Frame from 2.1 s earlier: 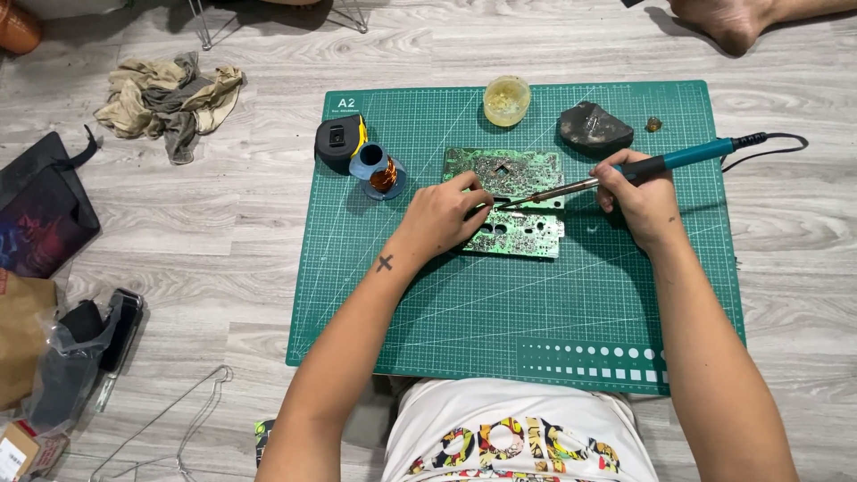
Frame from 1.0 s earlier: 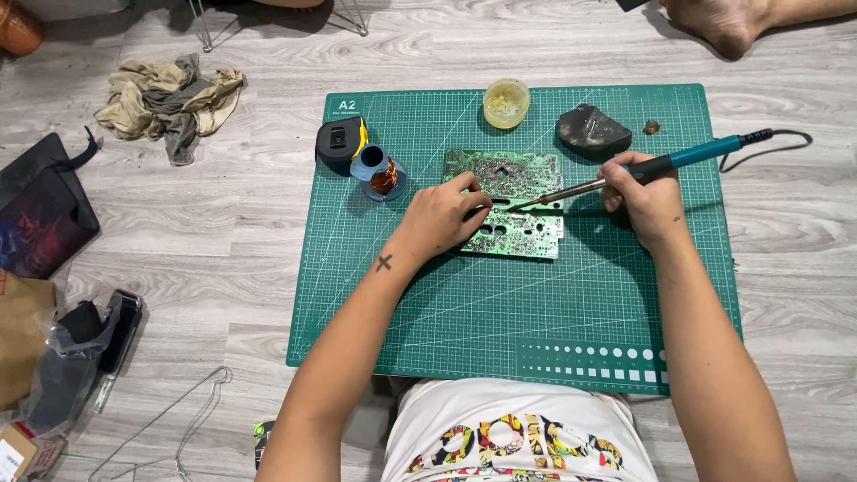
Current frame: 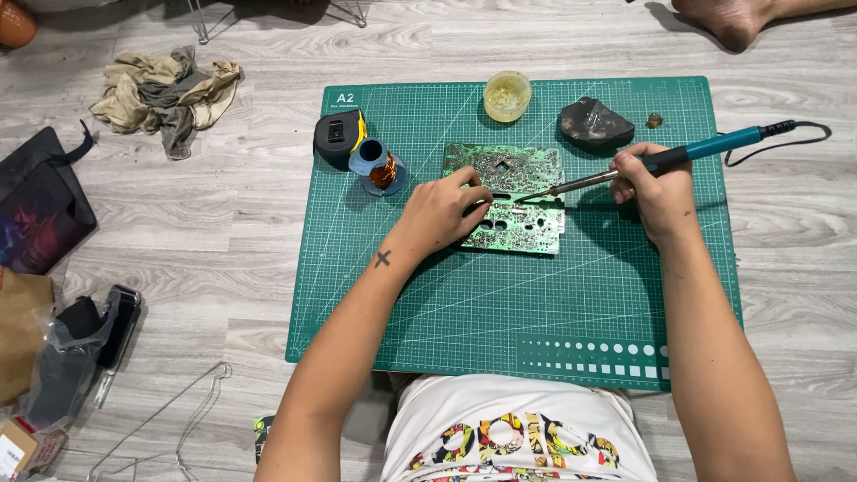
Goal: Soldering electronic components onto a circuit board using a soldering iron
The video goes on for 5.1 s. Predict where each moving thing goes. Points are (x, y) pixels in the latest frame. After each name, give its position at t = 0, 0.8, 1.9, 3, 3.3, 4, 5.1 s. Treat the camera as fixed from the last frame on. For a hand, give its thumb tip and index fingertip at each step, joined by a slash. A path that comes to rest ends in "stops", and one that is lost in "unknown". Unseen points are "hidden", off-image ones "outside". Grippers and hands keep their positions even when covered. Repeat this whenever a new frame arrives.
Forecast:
teal and black soldering iron: (643, 165) (647, 164) (644, 163) (595, 195) stops
left hand: (483, 204)/(482, 201) (486, 203)/(485, 199) (484, 198)/(482, 195) (505, 205)/(506, 202) (517, 210)/(517, 208) (510, 211)/(513, 209) (508, 208)/(510, 206)
right hand: (620, 148)/(615, 162) (627, 146)/(621, 160) (625, 148)/(622, 162) (598, 179)/(593, 236) (543, 220)/(533, 210) (534, 222)/(530, 218) (537, 208)/(536, 205)

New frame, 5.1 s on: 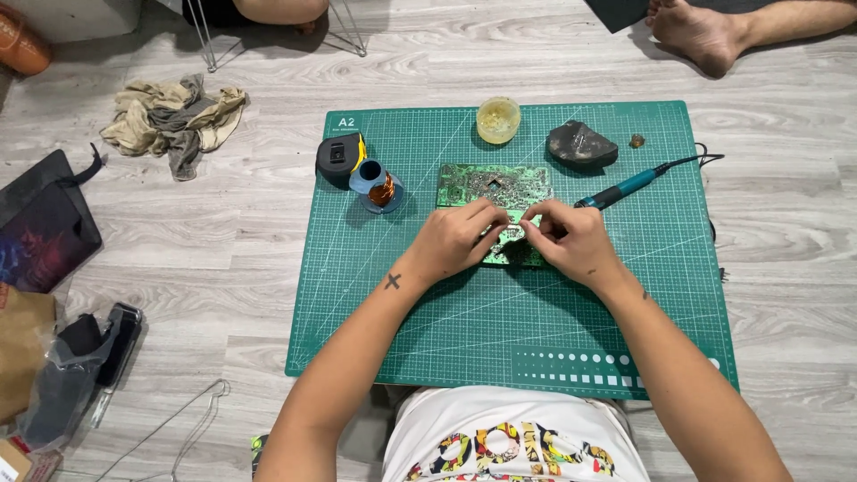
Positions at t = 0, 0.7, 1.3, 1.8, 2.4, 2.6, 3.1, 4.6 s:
left hand: (501, 222)/(503, 220) (493, 216)/(498, 213) (496, 220)/(501, 216) (506, 229)/(506, 224) (500, 221)/(502, 217) (493, 188)/(495, 184) (472, 108)/(474, 98) (492, 102)/(496, 102)
right hand: (528, 221)/(527, 219) (524, 227)/(522, 221) (527, 224)/(522, 248) (518, 235)/(522, 224) (526, 231)/(530, 219) (528, 232)/(530, 227) stops

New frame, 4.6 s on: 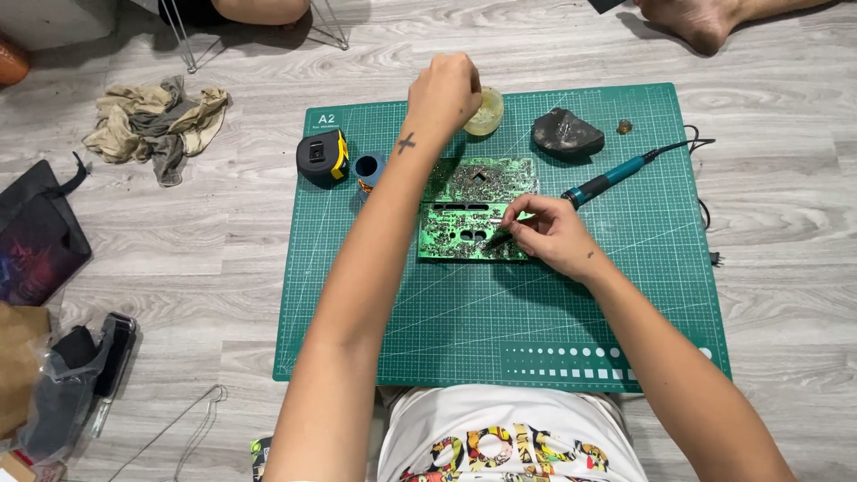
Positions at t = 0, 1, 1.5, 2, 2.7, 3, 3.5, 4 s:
teal and black soldering iron: (573, 198) (573, 198) (573, 198) (573, 198) (573, 198) (573, 198) (575, 200) (591, 179)
left hand: (468, 95)/(471, 95) (465, 91)/(470, 82) (475, 94)/(474, 93) (471, 95)/(470, 86) (473, 99)/(468, 97) (464, 127)/(469, 124) (472, 216)/(474, 214) (472, 226)/(474, 224)
right hand: (508, 229)/(505, 225) (516, 224)/(512, 221) (516, 223)/(512, 221) (516, 224)/(512, 220) (517, 223)/(513, 220) (535, 211)/(525, 206) (596, 211)/(576, 181) (603, 187)/(588, 168)

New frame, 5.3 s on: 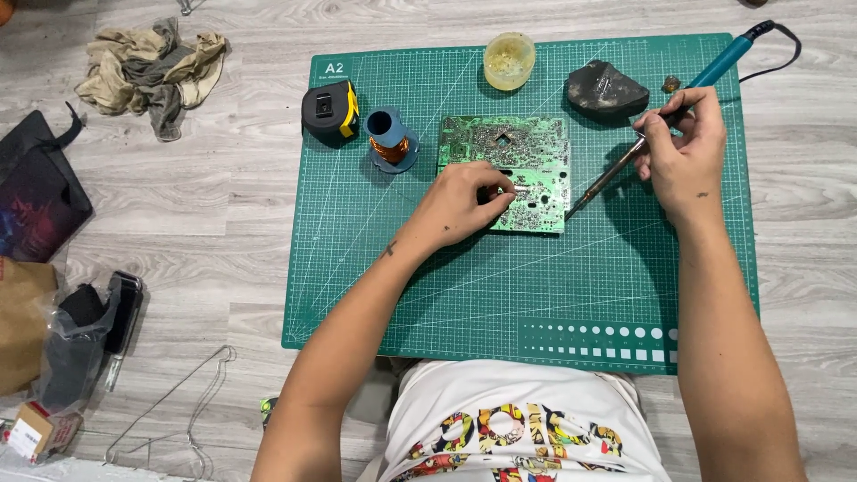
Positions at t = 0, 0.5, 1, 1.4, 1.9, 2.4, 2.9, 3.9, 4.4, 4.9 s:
teal and black soldering iron: (656, 130) (656, 120) (655, 137) (672, 142) (651, 143) (645, 142) (645, 143) (644, 139) stops
left hand: (507, 197)/(508, 195) (501, 198)/(504, 197) (496, 199)/(498, 196) (497, 200)/(495, 197) (498, 198)/(498, 197) (498, 200)/(498, 198) (498, 200)/(499, 197) (498, 195)/(499, 190) (489, 194)/(495, 193) (428, 132)/(434, 136)
right hand: (650, 117)/(671, 107) (646, 119)/(700, 95) (639, 131)/(653, 124) (667, 114)/(667, 126) (654, 111)/(651, 120) (648, 111)/(645, 118) (647, 111)/(644, 120) (646, 110)/(643, 117) (645, 104)/(640, 118) (640, 105)/(630, 123)

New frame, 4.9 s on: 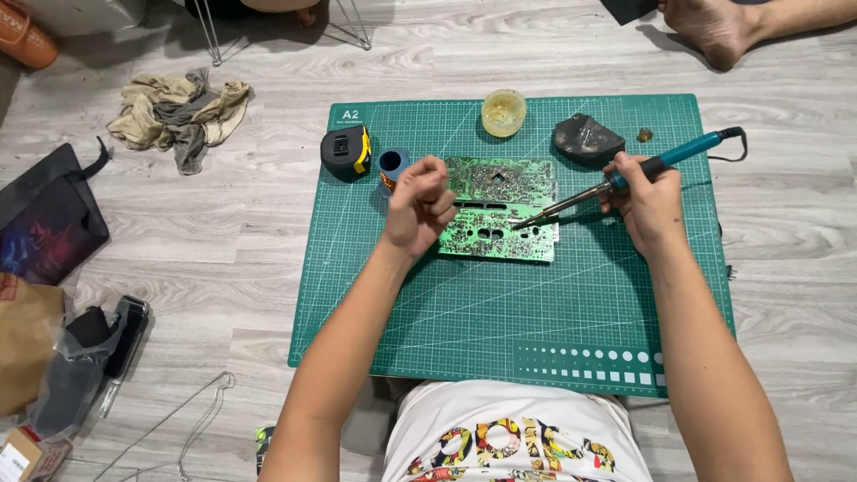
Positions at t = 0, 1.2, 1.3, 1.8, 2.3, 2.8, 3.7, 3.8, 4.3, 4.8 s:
teal and black soldering iron: (621, 181) (591, 197) (594, 194) (594, 194) (594, 194) (594, 194) (594, 194) (594, 194) (598, 191) (741, 160)
left hand: (436, 170)/(441, 173) (455, 180)/(455, 142) (394, 175)/(405, 196) (430, 190)/(433, 212) (448, 198)/(445, 216) (445, 187)/(432, 204) (477, 184)/(473, 196) (482, 199)/(488, 187) (472, 196)/(474, 184) (549, 159)/(576, 105)
right hand: (622, 153)/(614, 168) (569, 187)/(574, 222) (569, 187)/(572, 216) (498, 233)/(497, 219) (513, 227)/(508, 232) (604, 156)/(609, 162) (633, 167)/(622, 154) (616, 182)/(605, 168) (613, 205)/(605, 180) (739, 175)/(753, 155)

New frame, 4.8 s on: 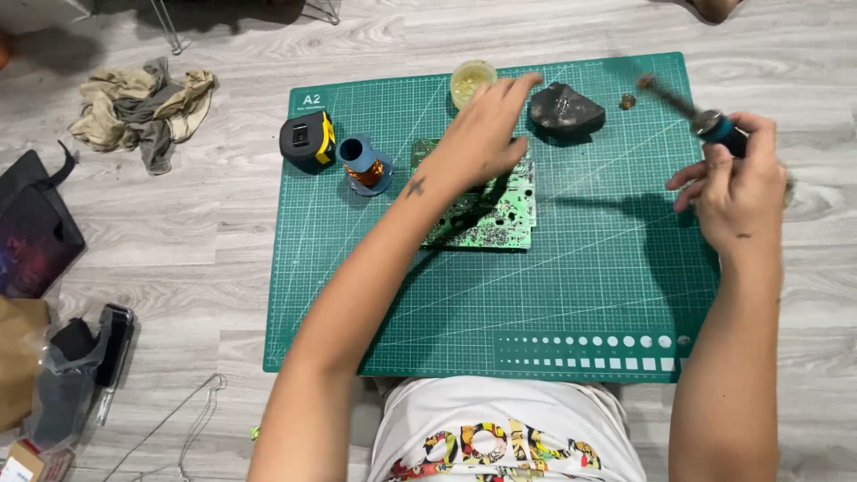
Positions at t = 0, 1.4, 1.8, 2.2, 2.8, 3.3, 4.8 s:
teal and black soldering iron: (712, 127) (680, 147) (685, 143) (679, 151) (667, 154) (659, 155) (639, 135)
left hand: (514, 137)/(537, 76) (565, 141)/(542, 94) (552, 147)/(557, 99) (554, 145)/(552, 88) (489, 176)/(502, 125) (453, 188)/(457, 174) (439, 175)/(446, 154)
right hand: (714, 141)/(729, 119) (691, 165)/(685, 146) (695, 160)/(690, 143) (688, 166)/(684, 156) (672, 176)/(683, 145) (670, 176)/(679, 152) (649, 149)/(655, 132)

